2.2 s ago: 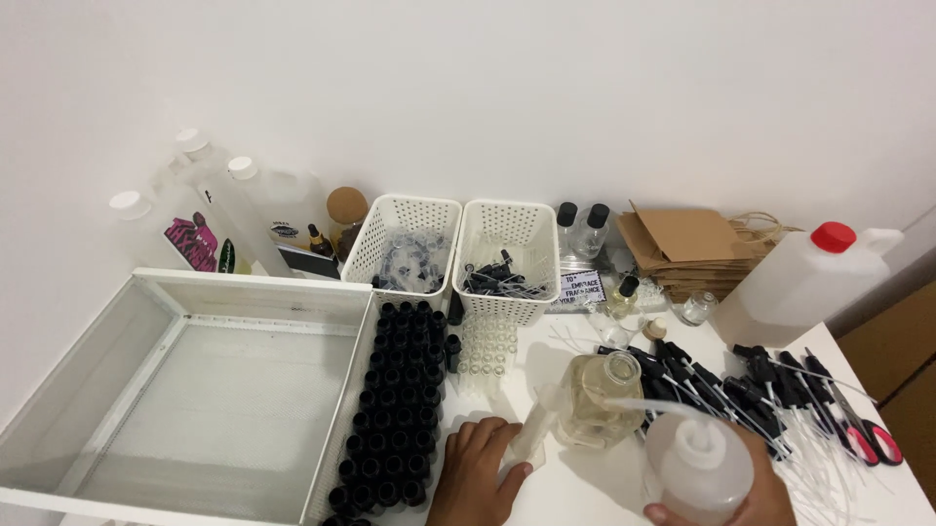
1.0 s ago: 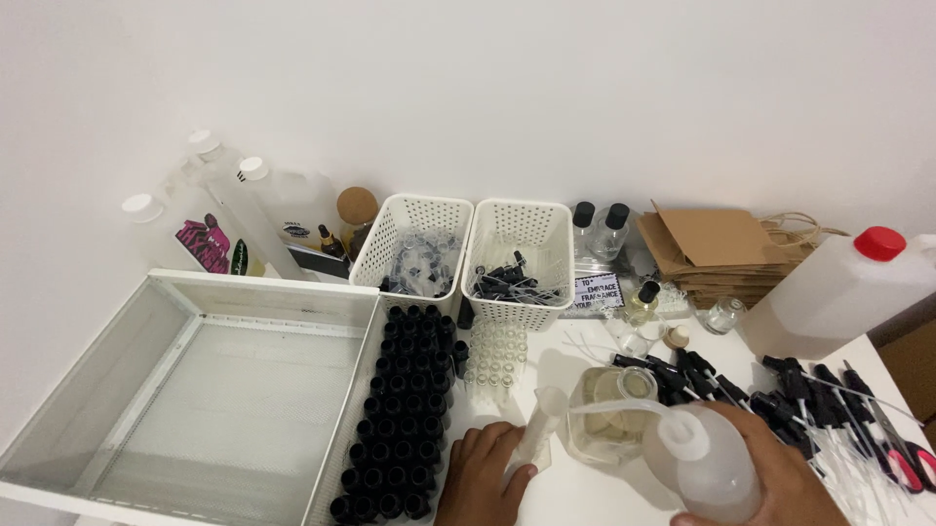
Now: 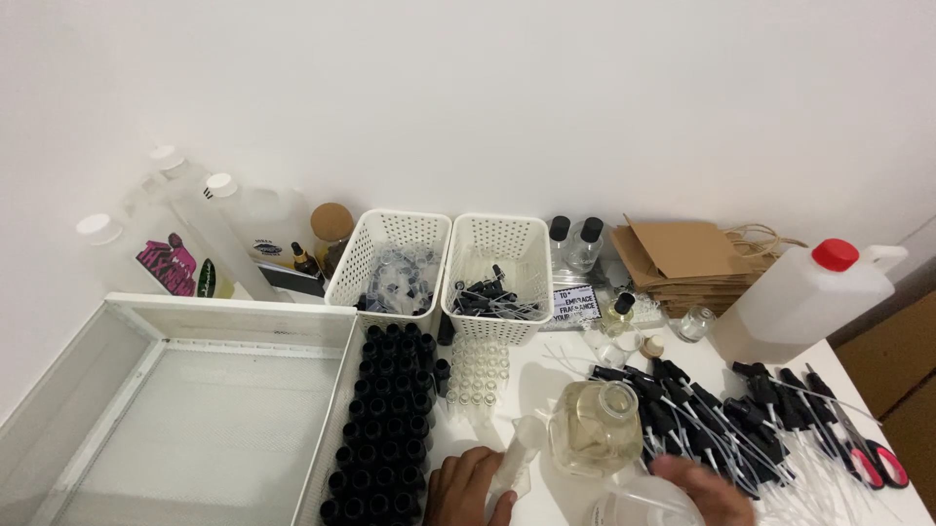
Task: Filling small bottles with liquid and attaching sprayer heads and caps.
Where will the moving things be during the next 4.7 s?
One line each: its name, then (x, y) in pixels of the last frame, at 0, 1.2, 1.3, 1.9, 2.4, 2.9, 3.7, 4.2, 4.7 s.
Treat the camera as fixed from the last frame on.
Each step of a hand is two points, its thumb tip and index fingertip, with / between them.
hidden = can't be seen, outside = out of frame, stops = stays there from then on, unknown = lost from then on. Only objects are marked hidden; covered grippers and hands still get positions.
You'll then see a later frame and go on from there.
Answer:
glass bottle of pale yellow liquid: (595, 427) (590, 393) stops
pile of black sprayer heads with tubes: (709, 419) (709, 419) (709, 419) (730, 411) (732, 412) (740, 405) (742, 424) (737, 419) (726, 412)
right hand: (705, 512)/(693, 478) (608, 418)/(585, 350) (608, 418)/(587, 347) (642, 471)/(625, 440) (648, 517)/(622, 454) (665, 475)/(635, 440) outside outside/(722, 506) outside/(731, 503)

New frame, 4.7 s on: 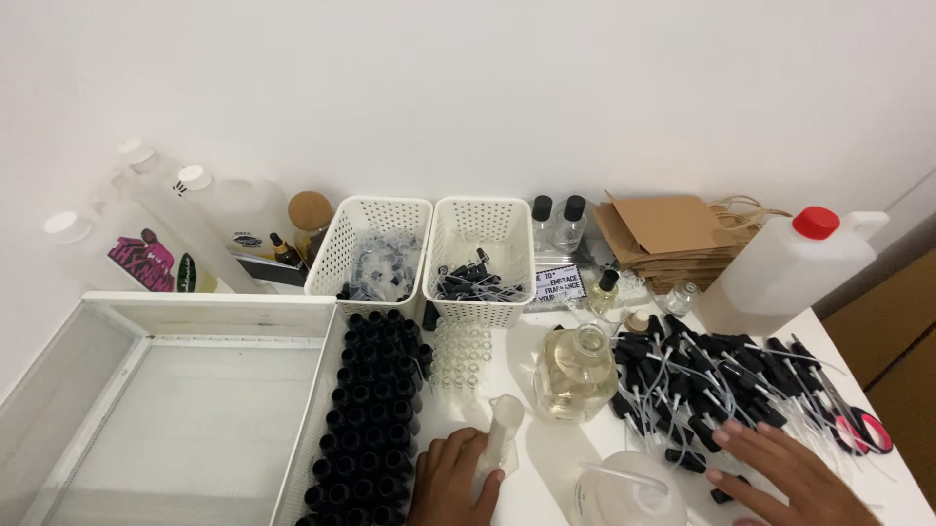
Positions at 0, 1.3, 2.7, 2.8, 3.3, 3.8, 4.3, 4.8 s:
translucent squeeze wash bottle: (629, 494) (646, 471) (666, 469) stops
right hand: (728, 522)/(708, 471) (618, 524)/(653, 409) (645, 523)/(677, 409) stops

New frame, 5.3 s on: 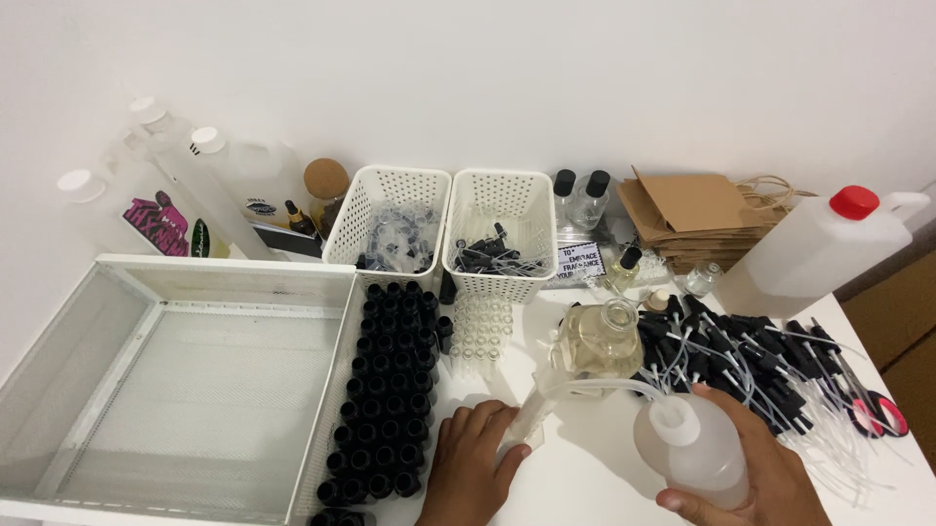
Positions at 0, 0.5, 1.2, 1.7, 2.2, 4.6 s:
plastic graduated cylinder: (532, 413) (532, 412) (531, 413) (535, 411) (531, 409) (549, 394)
left hand: (525, 448)/(517, 412) (524, 447)/(517, 410) (526, 449)/(517, 411) (525, 448)/(519, 410) (519, 449)/(516, 403) (544, 491)/(546, 444)
right hand: (665, 499)/(704, 386) (666, 498)/(703, 387) (663, 498)/(703, 388) (651, 504)/(697, 395) (666, 485)/(725, 404) (573, 496)/outside

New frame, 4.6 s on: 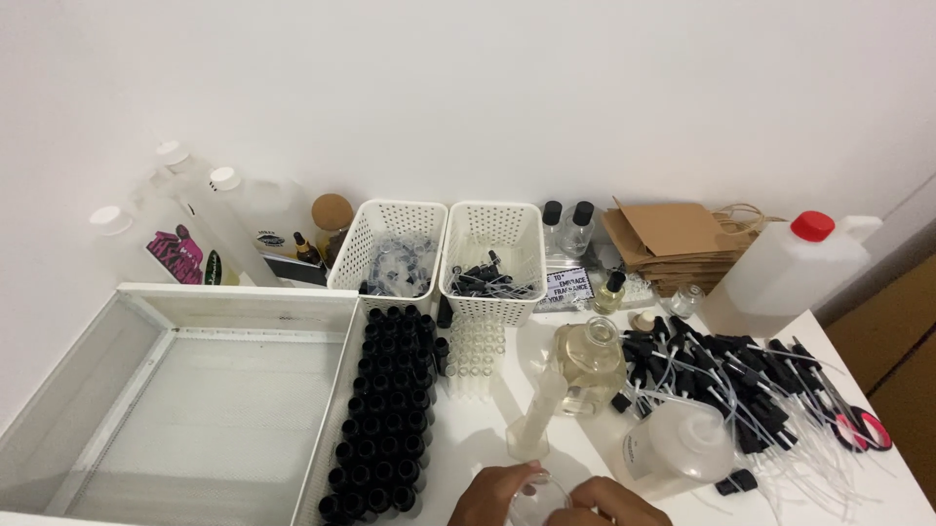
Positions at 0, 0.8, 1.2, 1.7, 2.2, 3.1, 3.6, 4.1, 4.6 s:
plastic graduated cylinder: (540, 413) (544, 419) (600, 477) (617, 496) (621, 472) (578, 425) (521, 399) (528, 405) (537, 404)
small clear glass beaker: (537, 503) (495, 458) (507, 467) (528, 481) (516, 461) (483, 397) (464, 394) (478, 394) (467, 385)
left hand: (536, 509)/(538, 463) (517, 478)/(486, 425) (527, 499)/(497, 431) (544, 505)/(523, 445) (536, 490)/(512, 427) (501, 429)/(485, 369) (480, 425)/(464, 367) (495, 427)/(482, 367) (483, 420)/(468, 359)
right hand: (558, 505)/outside (542, 425)/(543, 401) (599, 508)/(579, 476) (633, 522)/(624, 475) (636, 491)/(619, 464) (599, 442)/(567, 420) (543, 410)/(526, 415) (561, 419)/(539, 420) (568, 424)/(553, 410)

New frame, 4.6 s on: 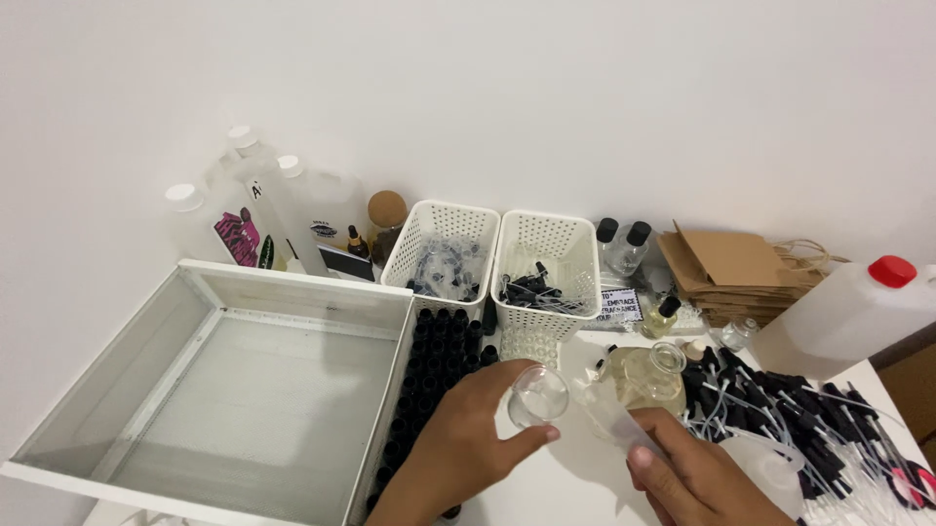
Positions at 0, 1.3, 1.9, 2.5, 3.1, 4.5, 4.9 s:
plastic graduated cylinder: (623, 427) (604, 481) (609, 475) (609, 475) (607, 475) (629, 441) (634, 444)
small clear glass beaker: (537, 397) (524, 412) (522, 409) (525, 411) (544, 429) (565, 434) (572, 439)
left hand: (553, 435)/(538, 371) (541, 448)/(527, 385) (537, 445)/(523, 381) (540, 448)/(525, 384) (556, 467)/(543, 396) (579, 470)/(563, 404) (582, 475)/(569, 411)
right hand: (635, 448)/(613, 432) outside/(659, 523) (702, 515)/(700, 511) (716, 504)/(713, 494) (594, 509)/(620, 446) (643, 470)/(632, 431) (652, 476)/(641, 433)

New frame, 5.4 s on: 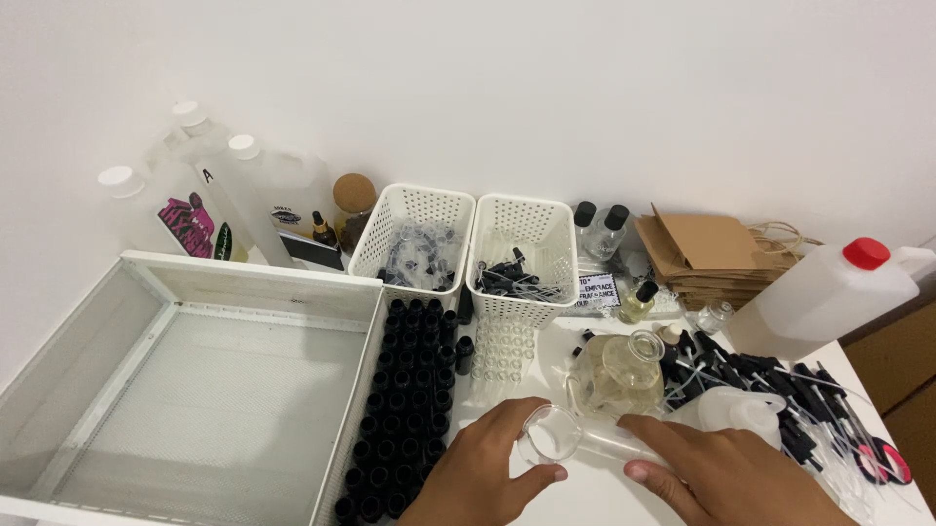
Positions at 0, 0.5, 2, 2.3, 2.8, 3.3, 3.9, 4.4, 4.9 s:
plastic graduated cylinder: (614, 441) (621, 438) (634, 440) (638, 442) (636, 436) (628, 434) (605, 439) (606, 448) (618, 434)
left hand: (561, 473)/(547, 407) (560, 477)/(547, 411) (559, 485)/(548, 420) (560, 486)/(548, 421) (557, 482)/(543, 418) (557, 480)/(542, 415) (557, 485)/(548, 420) (558, 486)/(553, 423) (540, 470)/(533, 408)
right hand: (629, 473)/(619, 425) (637, 471)/(625, 420) (650, 470)/(633, 419) (652, 470)/(639, 422) (650, 463)/(640, 420) (645, 461)/(635, 417) (624, 465)/(622, 427) (620, 474)/(620, 438) (615, 459)/(610, 422)

